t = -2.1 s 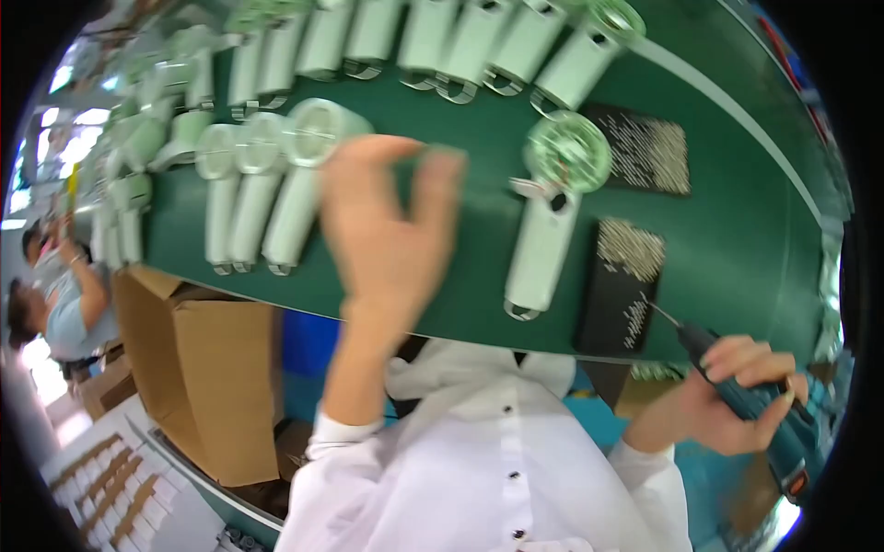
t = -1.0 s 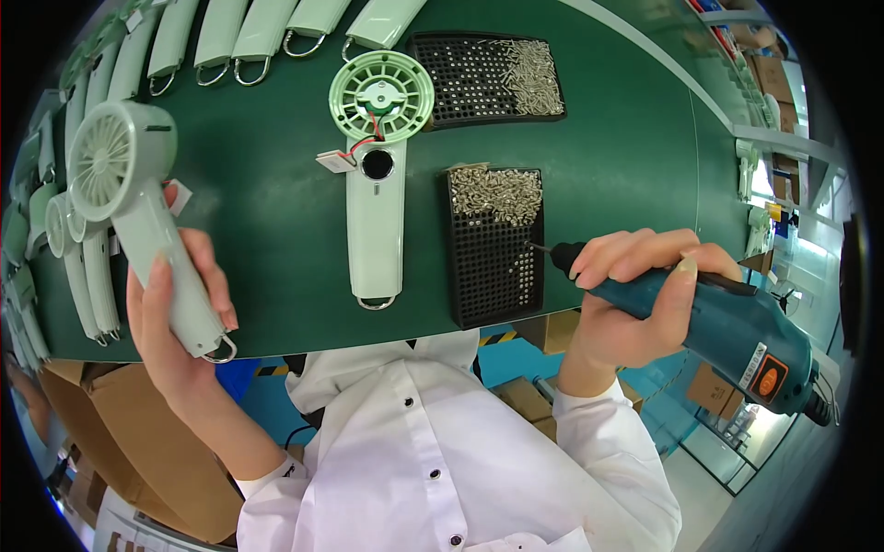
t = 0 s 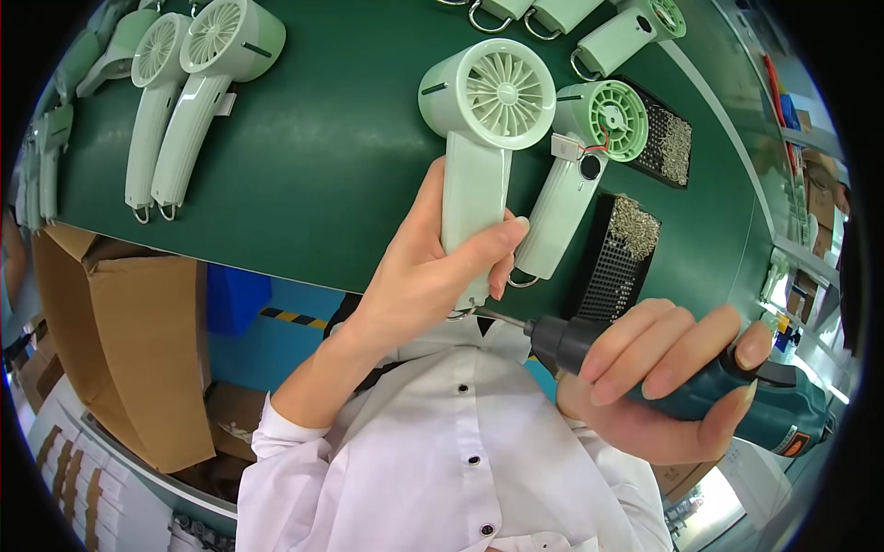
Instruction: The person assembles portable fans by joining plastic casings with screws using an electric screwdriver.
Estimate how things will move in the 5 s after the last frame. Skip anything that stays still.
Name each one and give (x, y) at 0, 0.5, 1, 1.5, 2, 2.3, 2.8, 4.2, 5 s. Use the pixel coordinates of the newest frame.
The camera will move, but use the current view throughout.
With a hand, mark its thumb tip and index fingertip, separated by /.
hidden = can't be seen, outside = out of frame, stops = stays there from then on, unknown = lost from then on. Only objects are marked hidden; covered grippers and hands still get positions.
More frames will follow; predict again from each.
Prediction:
teal electric screwdriver: (684, 384) (644, 429) (642, 434) (625, 433) (722, 423) (733, 390) (733, 380) (734, 398) (705, 353)
mint green handheld fan: (478, 168) (470, 163) (472, 163) (481, 162) (479, 158) (455, 168) (431, 222) (482, 269) (487, 266)
left hand: (520, 227)/(498, 176) (518, 214)/(491, 168) (515, 216)/(493, 172) (521, 215)/(501, 170) (481, 191)/(492, 203) (469, 203)/(435, 170) (454, 271)/(402, 218) (481, 288)/(435, 277) (494, 294)/(441, 277)
right hand: (747, 420)/(752, 339) (667, 501)/(710, 419) (657, 509)/(703, 426) (625, 514)/(682, 430) (750, 470)/(769, 417) (761, 409)/(772, 373) (760, 391)/(768, 357) (774, 477)/(809, 391) (738, 406)/(756, 304)

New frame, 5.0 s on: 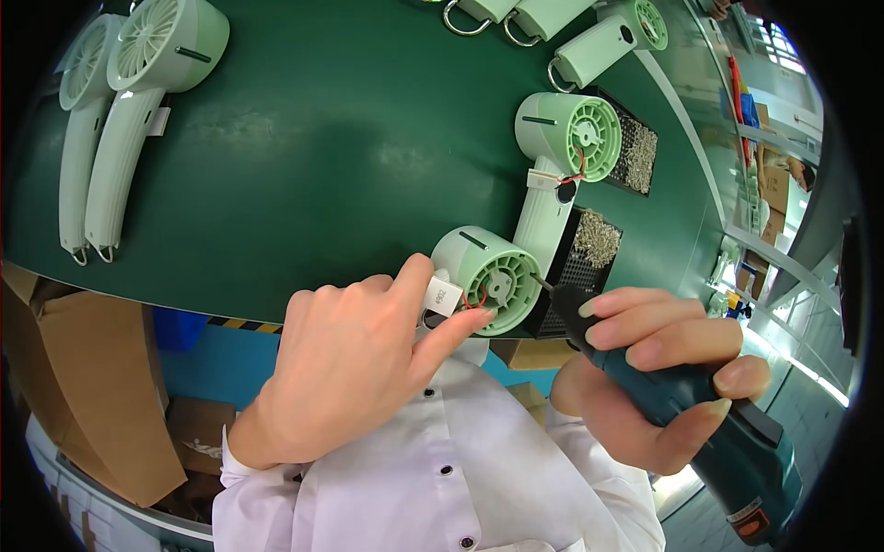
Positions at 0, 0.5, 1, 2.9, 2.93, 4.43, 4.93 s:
teal electric screwdriver: (684, 400) (696, 403) (699, 383) (632, 455) (631, 455) (689, 390) (669, 427)
mint green handheld fan: (453, 290) (455, 291) (468, 288) (475, 293) (473, 293) (475, 303) (469, 303)
left hand: (462, 319)/(405, 303) (461, 314)/(405, 299) (472, 308)/(419, 304) (480, 313)/(425, 303) (479, 313)/(424, 302) (471, 316)/(421, 311) (468, 321)/(419, 310)
right hand: (709, 442)/(733, 363) (708, 419)/(731, 344) (718, 381)/(727, 349) (632, 502)/(674, 445) (631, 498)/(671, 442) (702, 379)/(709, 355) (713, 497)/(741, 440)

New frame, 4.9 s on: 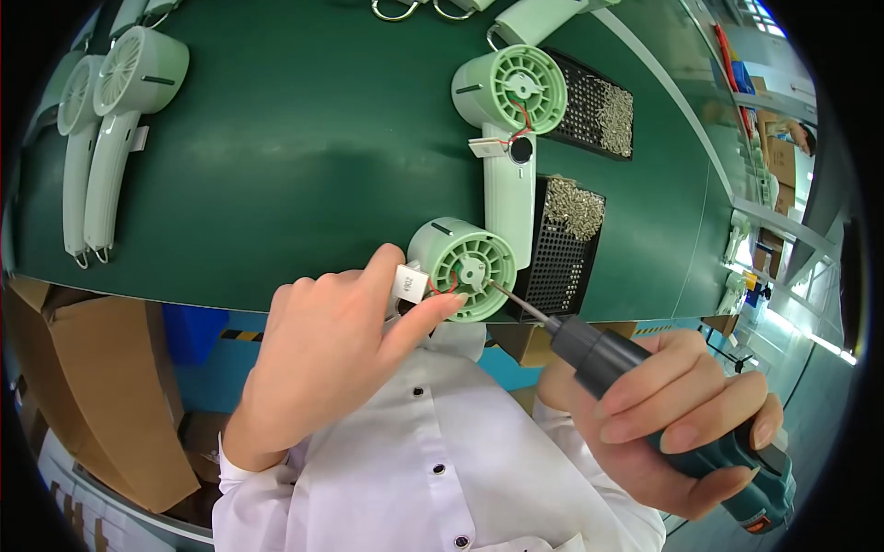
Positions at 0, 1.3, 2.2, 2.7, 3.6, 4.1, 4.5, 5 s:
teal electric screwdriver: (670, 414) (648, 433) (699, 376) (712, 363) (690, 404) (584, 459) (555, 451) (578, 464)
mint green handheld fan: (434, 283) (427, 276) (446, 118) stops
mint green handheld fan: (120, 131) (120, 131) (120, 131) (128, 137) (268, 161) (316, 175) (322, 174) (314, 174)
left hand: (437, 303)/(386, 295) (439, 301)/(375, 283) (284, 63)/(241, 52) (148, 130)/(126, 138) (297, 214)/(285, 150) (352, 222)/(313, 152) (355, 220)/(310, 146) (346, 215)/(327, 167)
right hand: (730, 503)/(763, 426) (680, 518)/(734, 430) (730, 388)/(738, 353) (715, 354)/(727, 320) (730, 439)/(747, 384) (665, 517)/(688, 439) (614, 509)/(636, 421) (623, 528)/(654, 449)

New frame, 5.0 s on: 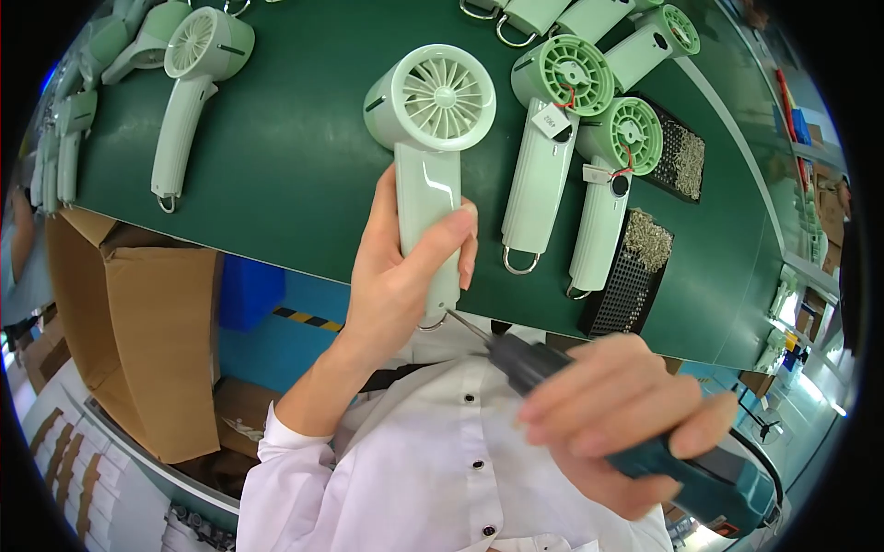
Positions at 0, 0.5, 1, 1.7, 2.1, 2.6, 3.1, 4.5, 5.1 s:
teal electric screwdriver: (635, 439) (745, 402) (739, 386) (718, 432) (691, 447) (691, 411) (696, 411) (739, 400) (742, 383)
mint green handheld fan: (428, 172) (369, 194) (367, 207) (451, 283) (486, 300) (487, 298) hidden (459, 285) (442, 281)
left hand: (461, 213)/(441, 169) (393, 235)/(371, 190) (399, 246)/(374, 207) (462, 299)/(414, 294) (490, 328)/(428, 317) (498, 327)/(423, 322) unknown
right hand: (663, 504)/(696, 427) (763, 395)/(774, 367) (749, 365)/(757, 346) (756, 486)/(788, 423) outside/(775, 458) (731, 506)/(776, 400) (731, 504)/(775, 400) (761, 405)/(776, 367) (755, 360)/(762, 336)

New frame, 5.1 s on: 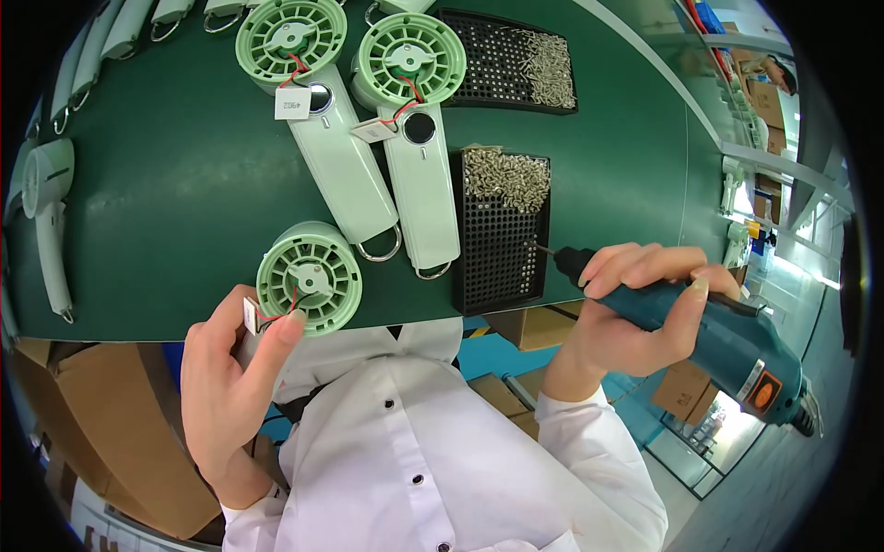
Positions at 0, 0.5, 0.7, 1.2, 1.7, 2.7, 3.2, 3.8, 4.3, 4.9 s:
teal electric screwdriver: (693, 327) (691, 323) (696, 355) (498, 496) (323, 531) (690, 341) (685, 330) (694, 341) (628, 387) (502, 336)
mint green handheld fan: (287, 304) (290, 301) (300, 299) (311, 298) (313, 297) (288, 301) (288, 300) (294, 299) (316, 305) (317, 313)
left hand: (299, 315)/(269, 331) (302, 318)/(282, 320) (308, 316)/(284, 319) (317, 315)/(286, 317) (324, 319)/(288, 320) (300, 320)/(277, 310) (299, 319)/(273, 307) (302, 319)/(275, 308) (316, 326)/(278, 315) (314, 341)/(285, 325)
right hand: (706, 290)/(708, 256) (708, 287)/(702, 253) (742, 358)/(747, 307) outside outside/(357, 542) (719, 329)/(717, 286) (709, 306)/(706, 283) (726, 322)/(721, 291) (764, 454)/(781, 373) (760, 367)/(695, 229)

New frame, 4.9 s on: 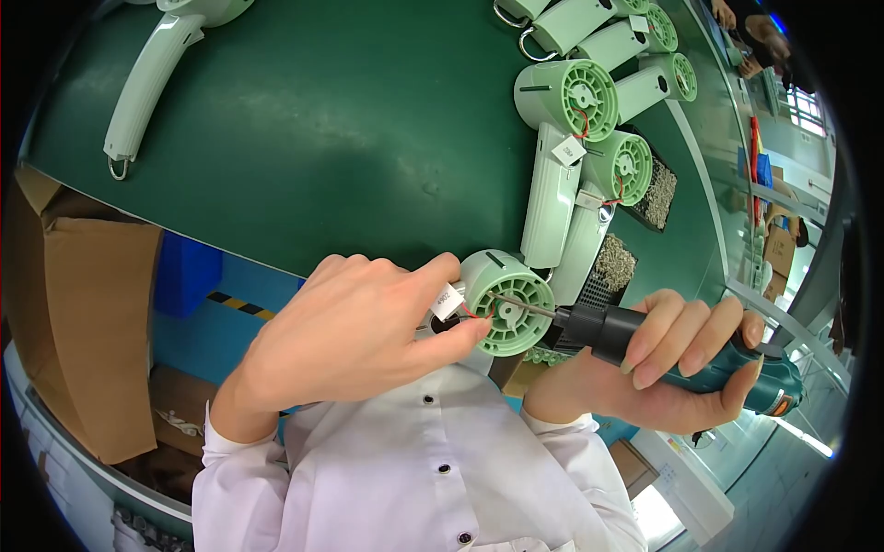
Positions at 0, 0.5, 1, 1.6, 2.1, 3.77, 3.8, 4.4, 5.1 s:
teal electric screwdriver: (677, 356) (621, 440) (627, 420) (680, 458) (684, 306) (660, 286) stops
mint green handheld fan: (558, 159) (558, 159) (558, 159) (558, 159) (558, 159) (541, 151) (540, 150) (568, 211) (708, 237)
mint green handheld fan: (472, 306) (475, 302) (488, 298) (470, 296) (356, 162) (375, 115) (374, 114) (329, 100) (342, 74)
mint green handheld fan: (599, 210) (599, 210) (599, 210) (599, 210) (599, 210) (584, 186) (582, 186) (606, 211) (713, 252)
left hand: (464, 330)/(421, 303) (486, 323)/(425, 303) (499, 326)/(435, 305) (484, 316)/(426, 293) (314, 126)/(427, 149) (404, 162)/(369, 108) (404, 161)/(368, 106) (351, 131)/(315, 81) (362, 100)/(342, 65)
right hand: (757, 379)/(754, 332) (668, 486)/(699, 391) (684, 445)/(705, 366) (723, 507)/(755, 449) (699, 287)/(688, 286) (492, 214)/(564, 194) (493, 215)/(563, 196) (537, 245)/(593, 224) (696, 244)/(704, 250)

